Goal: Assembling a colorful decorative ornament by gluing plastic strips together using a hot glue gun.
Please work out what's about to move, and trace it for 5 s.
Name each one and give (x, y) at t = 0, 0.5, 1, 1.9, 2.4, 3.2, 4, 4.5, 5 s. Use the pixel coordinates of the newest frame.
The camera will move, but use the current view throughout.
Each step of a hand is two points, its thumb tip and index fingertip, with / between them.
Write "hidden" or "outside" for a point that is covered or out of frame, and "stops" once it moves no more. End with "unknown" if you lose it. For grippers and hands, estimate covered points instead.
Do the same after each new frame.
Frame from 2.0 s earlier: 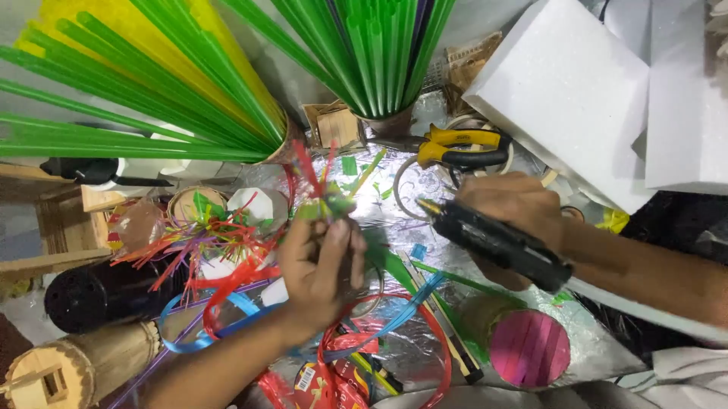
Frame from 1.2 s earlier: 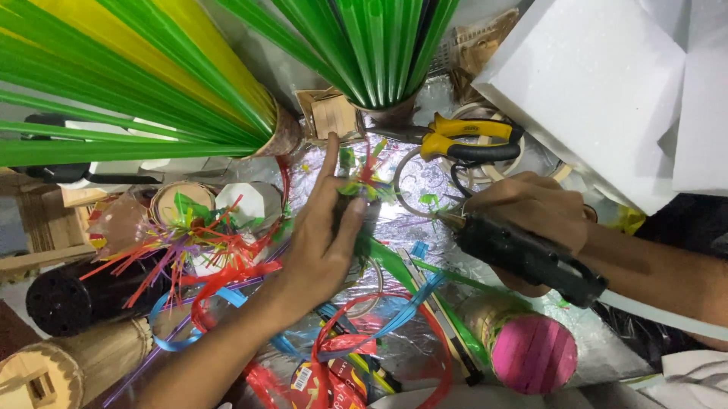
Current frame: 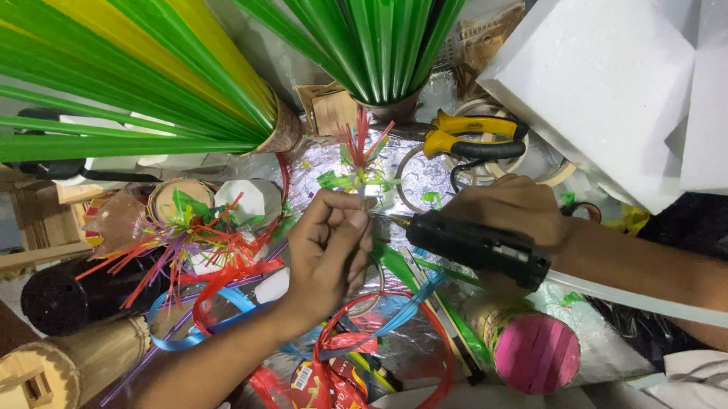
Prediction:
black hot glue gun: (478, 248) (471, 234) (472, 233) (470, 233) (471, 231) (469, 235) (470, 235) (475, 242) (477, 237)
colorful plastic strip flower ornament: (359, 173) (366, 161) (348, 170) (368, 181) (369, 182) (359, 178) (368, 173) (372, 173) (384, 176)
left hand: (355, 215)/(365, 209) (365, 214)/(373, 211) (366, 217)/(372, 212) (387, 233)/(386, 223) (386, 231)/(386, 221) (383, 231)/(383, 223) (384, 235)/(384, 226) (383, 236)/(384, 230) (384, 240)/(387, 231)
right hand: (456, 242)/(439, 226) (455, 243)/(449, 230) (454, 240)/(452, 230) (449, 231)/(462, 227) (458, 238)/(464, 234) stops

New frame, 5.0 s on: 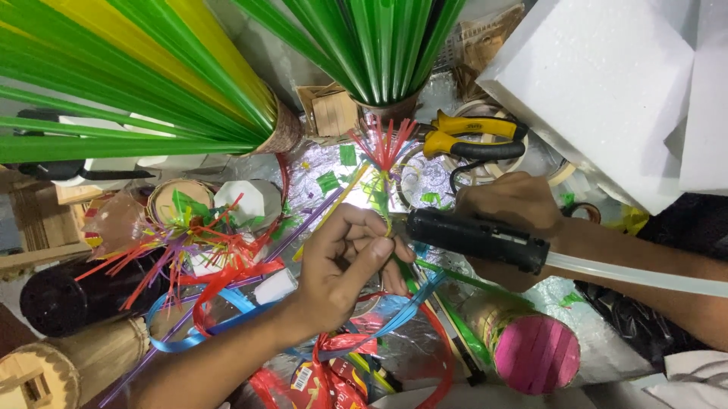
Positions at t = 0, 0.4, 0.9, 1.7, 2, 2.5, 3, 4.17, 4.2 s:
black hot glue gun: (477, 239) (478, 242) (478, 244) (479, 248) (479, 251) (481, 251) (423, 222) (357, 198) (358, 198)
colorful plastic strip flower ornament: (383, 177) (379, 179) (373, 188) (375, 182) (374, 179) (367, 181) (242, 282) (280, 240) (281, 240)
left hand: (384, 241)/(386, 232) (383, 242)/(385, 233) (384, 243)/(384, 236) (381, 244)/(384, 234) (381, 243)/(383, 234) (373, 247)/(376, 237) (335, 299)/(331, 301) (345, 271)/(351, 296) (345, 270)/(352, 297)
right hand: (451, 239)/(461, 237) (447, 235)/(464, 232) (454, 236)/(460, 237) (457, 229)/(460, 233) (474, 243)/(452, 239) (470, 240)/(453, 241) (427, 265)/(418, 207) (400, 243)/(396, 191) (404, 247)/(402, 191)

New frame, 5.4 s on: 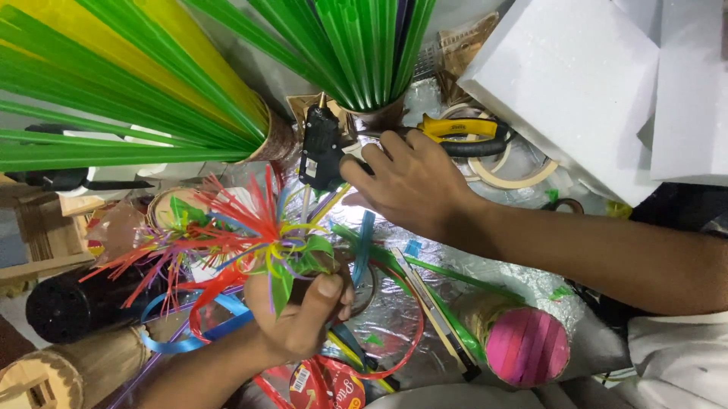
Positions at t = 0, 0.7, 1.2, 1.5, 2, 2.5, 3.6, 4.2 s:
colorful plastic strip flower ornament: (275, 241) (320, 261) (320, 246) (326, 244) (316, 240) (336, 190) (353, 184) (363, 185)
small blue plastic piece: (413, 248) (413, 248) (413, 248) (413, 248) (413, 248) hidden (388, 218) (387, 224)
left hand: (335, 272)/(345, 300) (355, 291)/(368, 269) (356, 284)/(359, 291) (356, 282)/(357, 252) (352, 276)/(356, 288) (365, 245)/(360, 250) (379, 240)/(373, 235) (386, 244)/(378, 240)
right hand: (345, 196)/(358, 166) (399, 187)/(361, 149) (397, 187)/(361, 156) (395, 190)/(363, 155) (396, 191)/(372, 163) (442, 248)/(437, 248) (399, 227)/(392, 204) (395, 230)/(396, 212)

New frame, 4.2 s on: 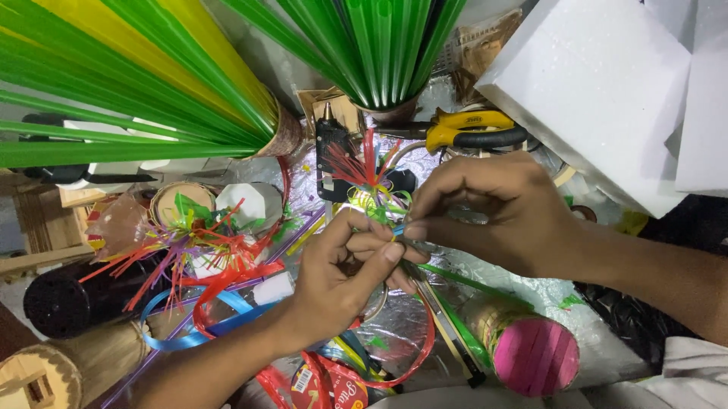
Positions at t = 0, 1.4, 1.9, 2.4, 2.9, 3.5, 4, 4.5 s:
colorful plastic strip flower ornament: (374, 189) (380, 187) (383, 189) (390, 191) (389, 205) (372, 222) (379, 224) (387, 213)
small blue plastic piece: (399, 231) (400, 226) (400, 226) (409, 226) (414, 230) hidden hidden hidden
left hand: (397, 251)/(388, 246) (399, 253)/(394, 244) (401, 253)/(397, 245) (407, 259)/(402, 246) (405, 259)/(399, 251) (402, 258)/(408, 252) (398, 260)/(388, 258) (385, 253)/(383, 259)
right hand: (409, 238)/(410, 220) (410, 235)/(433, 223) (410, 231)/(433, 219) (407, 243)/(436, 223) (404, 252)/(434, 235) (407, 252)/(417, 239) (407, 248)/(417, 243) (404, 257)/(408, 247)

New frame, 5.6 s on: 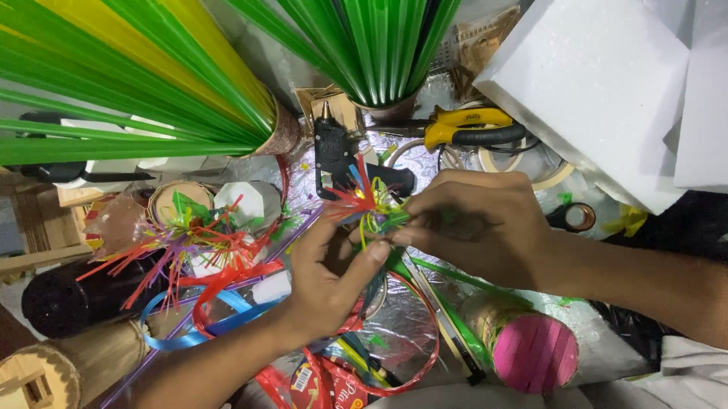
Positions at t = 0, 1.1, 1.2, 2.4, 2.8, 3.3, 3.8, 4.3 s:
colorful plastic strip flower ornament: (374, 208) (373, 193) (373, 193) (376, 187) (368, 211) (367, 206) (374, 212) (374, 222)
small blue plastic piece: hidden (388, 214) (388, 214) hidden hidden (397, 231) hidden hidden
left hand: (381, 246)/(378, 212) (376, 229)/(384, 220) (377, 230)/(384, 220) (377, 233)/(392, 216) (382, 237)/(385, 232) (383, 235)/(382, 242) (385, 242)/(390, 238) (385, 252)/(394, 238)
right hand: (397, 241)/(405, 221) (402, 220)/(405, 207) (403, 220)/(403, 208) (407, 222)/(403, 207) (400, 245)/(401, 229) (397, 250)/(400, 222) (399, 236)/(405, 235) (406, 238)/(408, 236)

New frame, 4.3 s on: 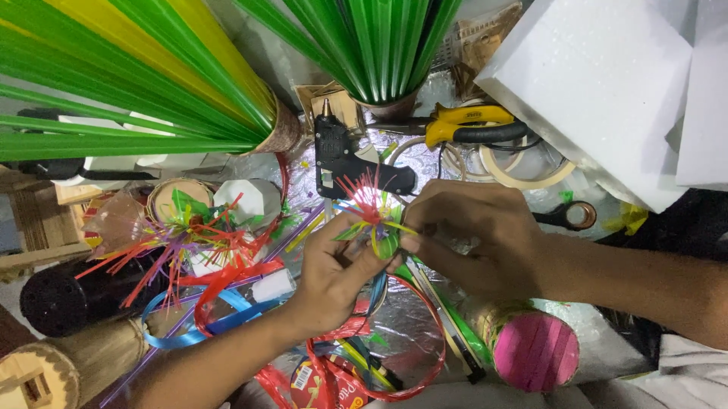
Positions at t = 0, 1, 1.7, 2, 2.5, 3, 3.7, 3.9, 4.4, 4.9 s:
colorful plastic strip flower ornament: (375, 222) (380, 223) (378, 204) (376, 208) (368, 232) (364, 238) (324, 205) (326, 212) (319, 239) (281, 181)
small blue plastic piece: hidden hidden hidden hidden hidden hidden hidden (356, 216) (357, 236) (309, 210)
left hand: (387, 251)/(395, 238) (389, 239)/(386, 220) (385, 236)/(381, 214) (383, 233)/(377, 213) (392, 246)/(391, 241) (397, 243)/(385, 224) (362, 216)/(376, 208) (369, 226)/(383, 212) (380, 230)/(392, 224) (333, 225)/(339, 200)
right hand: (408, 238)/(410, 235) (404, 236)/(403, 226) (395, 236)/(400, 235) (399, 226)/(403, 224) (405, 228)/(410, 233) (401, 238)/(407, 235) (399, 228)/(399, 222) (405, 229)/(407, 233) (401, 243)/(409, 237) (401, 196)/(404, 184)

